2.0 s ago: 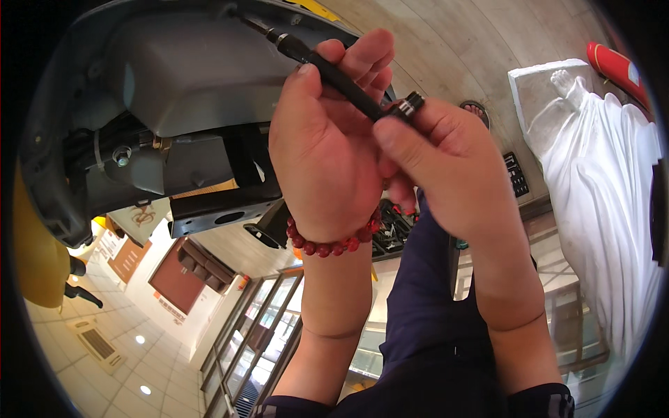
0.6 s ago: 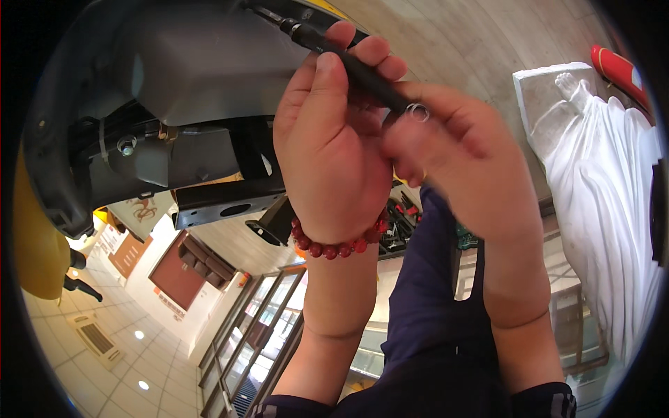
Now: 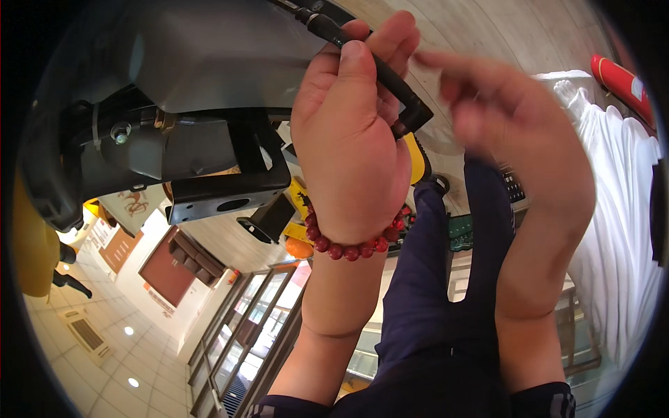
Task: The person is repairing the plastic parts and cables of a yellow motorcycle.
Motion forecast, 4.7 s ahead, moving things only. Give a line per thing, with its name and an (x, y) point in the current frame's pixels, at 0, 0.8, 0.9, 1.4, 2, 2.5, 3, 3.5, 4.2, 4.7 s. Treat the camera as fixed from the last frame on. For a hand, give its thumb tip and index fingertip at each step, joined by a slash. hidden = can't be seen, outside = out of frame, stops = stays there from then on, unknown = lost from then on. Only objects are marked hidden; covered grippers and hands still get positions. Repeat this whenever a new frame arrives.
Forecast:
black L-shaped socket wrench with screwdriver bit: (368, 61) (413, 167) (416, 185) (422, 183) (427, 181) (448, 187) (442, 205) (459, 190) (465, 170) (470, 171)
left hand: (346, 39)/(366, 25) (398, 127)/(414, 109) (404, 147)/(419, 131) (403, 172)/(418, 156) (429, 199)/(440, 187) (446, 201)/(456, 194) (438, 214)/(447, 211) (455, 199)/(463, 197) (461, 177)/(467, 174) (465, 178)/(471, 173)
right hand: (432, 101)/(412, 50) outside/(283, 5) outside/(277, 13) outside/(272, 12) (477, 67)/(473, 70) (473, 105)/(468, 105) (462, 134)/(459, 136) (465, 108)/(467, 109) (455, 46)/(458, 48) (447, 37)/(450, 36)

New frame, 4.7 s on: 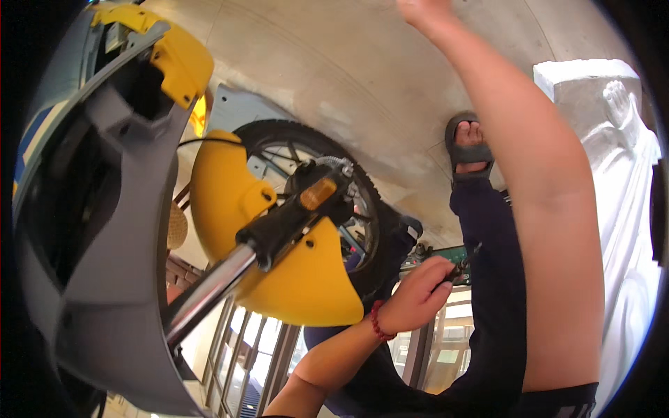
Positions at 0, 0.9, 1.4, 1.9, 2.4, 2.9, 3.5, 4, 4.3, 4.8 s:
black L-shaped socket wrench with screwdriver bit: (456, 272) (367, 264) (323, 324) (280, 362) (244, 368) (237, 366) (232, 360) (224, 351) (243, 355) (243, 370)
left hand: (446, 287)/(457, 276) (362, 296)/(370, 251) (291, 330)/(287, 280) (269, 370)/(260, 331) (246, 381)/(237, 344) (228, 377)/(223, 338) (211, 355)/(232, 322) (197, 372)/(216, 348) (194, 356)/(212, 326) (190, 360)/(218, 348)
right hand: outside (391, 242)/(378, 249) (357, 360)/(363, 332) (329, 393)/(318, 380) (303, 402)/(296, 380) (291, 397)/(281, 372) (298, 371)/(286, 417) (272, 362)/(265, 341) (305, 375)/(303, 360) outside/(291, 374)

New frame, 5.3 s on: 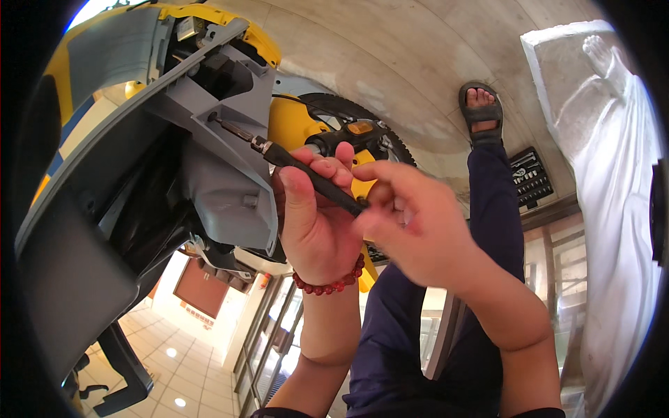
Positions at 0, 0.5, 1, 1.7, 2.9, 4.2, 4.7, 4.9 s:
black L-shaped socket wrench with screwdriver bit: (310, 177) (319, 168) (313, 176) (315, 168) (329, 192) (428, 242) (445, 222) (450, 224)
left hand: (272, 181)/(301, 149) (289, 168)/(306, 136) (280, 176)/(296, 143) (284, 171)/(300, 133) (297, 178)/(304, 142) (420, 247)/(441, 236) (439, 223)/(455, 225) (445, 224)/(460, 223)
right hand: (361, 211)/(360, 186) (356, 220)/(349, 168) (360, 219)/(359, 173) (367, 193)/(360, 204) (229, 114)/(255, 119) (436, 32)/(445, 38) outside outside

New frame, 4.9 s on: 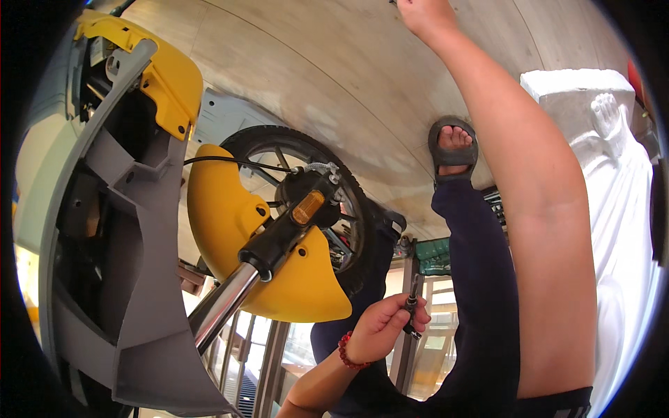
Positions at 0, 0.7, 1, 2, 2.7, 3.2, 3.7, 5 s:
black L-shaped socket wrench with screwdriver bit: (411, 308) (402, 312) (389, 333) (231, 398) (229, 380) (254, 416) outside hidden
left hand: (405, 311)/(421, 304) (412, 327)/(413, 310) (402, 339)/(399, 330) (239, 396)/(233, 397) (234, 378)/(229, 378) (260, 415)/(257, 417) outside unknown
right hand: outside/(408, 0) (413, 151)/(414, 150) (391, 209)/(389, 214) (211, 306)/(205, 248) (215, 308)/(212, 241) (391, 320)/(396, 312) outside unknown

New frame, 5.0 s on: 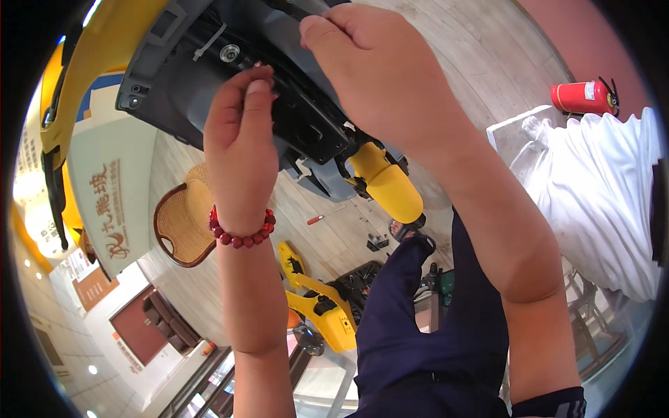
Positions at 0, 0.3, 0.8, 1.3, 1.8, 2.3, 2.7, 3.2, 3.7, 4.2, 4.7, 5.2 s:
black L-shaped socket wrench with screwdriver bit: (299, 16) (273, 12) (268, 19) (266, 20) (265, 18) (261, 12) (269, 21) (269, 19) (273, 31) (274, 73) (289, 50) (266, 56)
left hand: (258, 83)/(267, 67) (249, 44)/(274, 34) (245, 25)/(264, 25) (251, 26)/(266, 25) (252, 24)/(266, 23) (247, 19)/(269, 21) (238, 11)/(260, 8) (237, 13)/(272, 8) (250, 18)/(281, 11) (261, 28)/(274, 40) (267, 32)/(288, 29) (241, 31)/(264, 28)
right hand: (310, 9)/(328, 48) (289, 23)/(301, 50) (282, 32)/(290, 60) (279, 34)/(287, 58) (276, 36)/(284, 56) (268, 29)/(289, 46) (288, 33)/(309, 16) (280, 68)/(288, 51) (289, 62)/(295, 82) (287, 104)/(303, 67) (285, 84)/(288, 79) (286, 88)/(306, 59)

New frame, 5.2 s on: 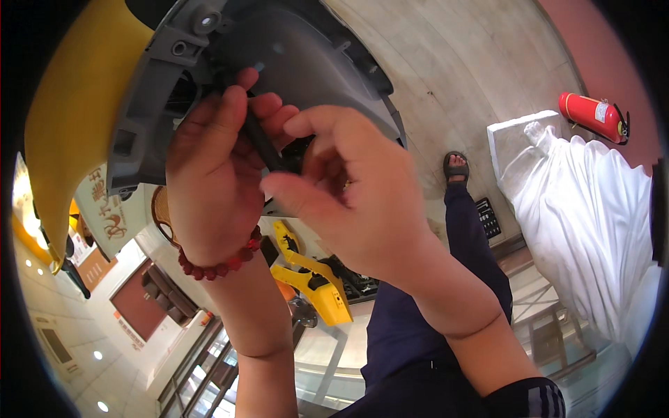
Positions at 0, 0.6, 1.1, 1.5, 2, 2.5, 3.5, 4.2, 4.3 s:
black L-shaped socket wrench with screwdriver bit: (254, 132) (245, 127) (250, 119) (242, 85) (250, 107) (255, 113) (222, 180) (269, 280) (287, 287)
left hand: (221, 96)/(249, 78) (187, 92)/(241, 67) (198, 83)/(244, 59) (195, 85)/(231, 57) (203, 95)/(231, 57) (208, 91)/(239, 62) (196, 161)/(223, 121) (261, 293)/(282, 254) (281, 299)/(302, 265)
right hand: (281, 181)/(299, 137) (263, 194)/(285, 155) (267, 181)/(300, 151) (276, 165)/(292, 120) (288, 152)/(308, 140) (276, 167)/(298, 120) (232, 22)/(245, 24) (392, 47)/(402, 58) (444, 68)/(442, 81)

